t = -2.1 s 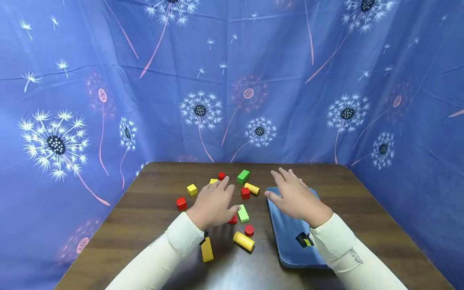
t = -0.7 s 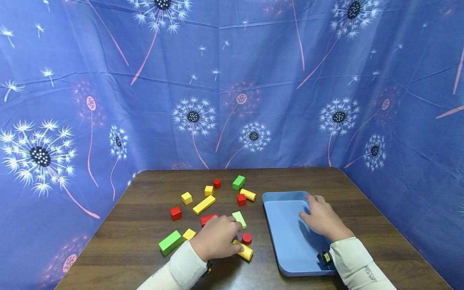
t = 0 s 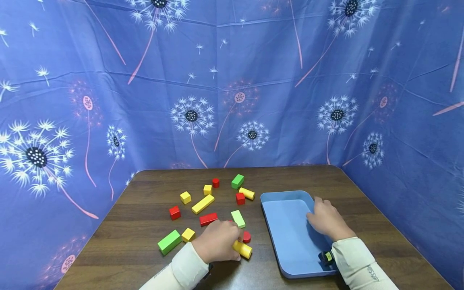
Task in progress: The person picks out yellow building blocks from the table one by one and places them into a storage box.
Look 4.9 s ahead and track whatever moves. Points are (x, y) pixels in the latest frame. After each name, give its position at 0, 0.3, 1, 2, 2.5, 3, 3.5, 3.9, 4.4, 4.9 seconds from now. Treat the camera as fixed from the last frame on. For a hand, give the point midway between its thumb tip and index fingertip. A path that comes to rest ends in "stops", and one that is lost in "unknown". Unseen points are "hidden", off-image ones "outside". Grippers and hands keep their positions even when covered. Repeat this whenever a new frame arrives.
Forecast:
yellow cylinder block: (243, 250) (243, 249) (245, 251) (248, 247) (255, 241) (264, 236) (273, 234) (279, 235) (288, 237) (292, 241)
left hand: (244, 254) (243, 256) (243, 261) (244, 255) (256, 247) (265, 241) (274, 239) (280, 240) (288, 241) (293, 246)
right hand: (320, 207) (326, 211) (326, 214) stops

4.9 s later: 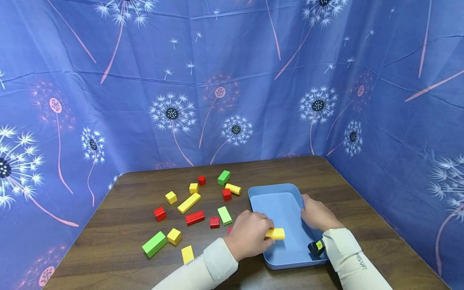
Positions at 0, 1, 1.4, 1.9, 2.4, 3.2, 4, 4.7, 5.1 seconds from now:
yellow cylinder block: (275, 234) (276, 239) (276, 241) stops
left hand: (277, 238) (277, 244) (278, 247) (278, 249) (278, 249) (281, 241) (260, 216) (226, 197) (216, 194)

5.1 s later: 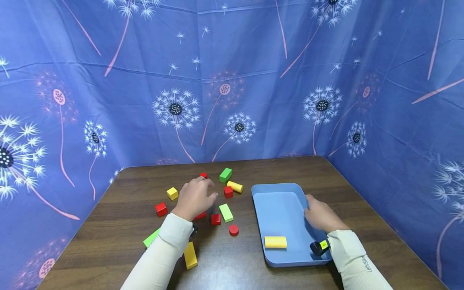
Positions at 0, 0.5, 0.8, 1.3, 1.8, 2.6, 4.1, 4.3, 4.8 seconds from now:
long yellow rectangular block: (197, 197) (197, 197) (197, 197) (197, 197) (202, 192) (201, 192) (202, 190) (204, 189) (212, 186)
left hand: (219, 192) (213, 193) (208, 195) (204, 197) (202, 199) (197, 200) (198, 196) (199, 195) (206, 192)

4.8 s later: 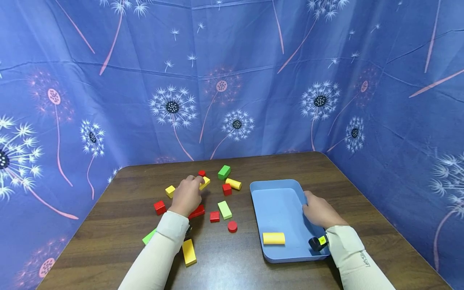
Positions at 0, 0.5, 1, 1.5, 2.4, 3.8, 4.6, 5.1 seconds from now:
long yellow rectangular block: (203, 184) (209, 182) (217, 182) (221, 180) (228, 184) (252, 198) (268, 206) (271, 210)
left hand: (204, 189) (210, 187) (217, 187) (223, 183) (233, 186) (250, 200) (263, 209) (267, 212)

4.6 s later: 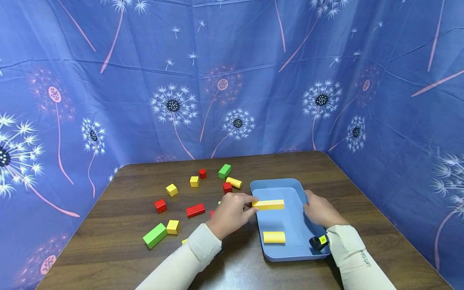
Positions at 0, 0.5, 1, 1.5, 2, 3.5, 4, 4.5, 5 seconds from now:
long yellow rectangular block: (268, 205) (272, 210) (275, 213) (274, 216) (275, 220) stops
left hand: (263, 208) (267, 211) (269, 214) (270, 217) (271, 221) stops

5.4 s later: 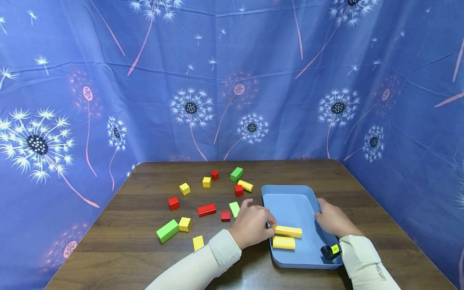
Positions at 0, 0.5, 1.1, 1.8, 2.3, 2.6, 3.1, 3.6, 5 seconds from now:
left hand: (281, 229) (281, 228) (264, 201) (251, 192) (239, 188) (235, 188) (231, 189) (229, 190) unknown

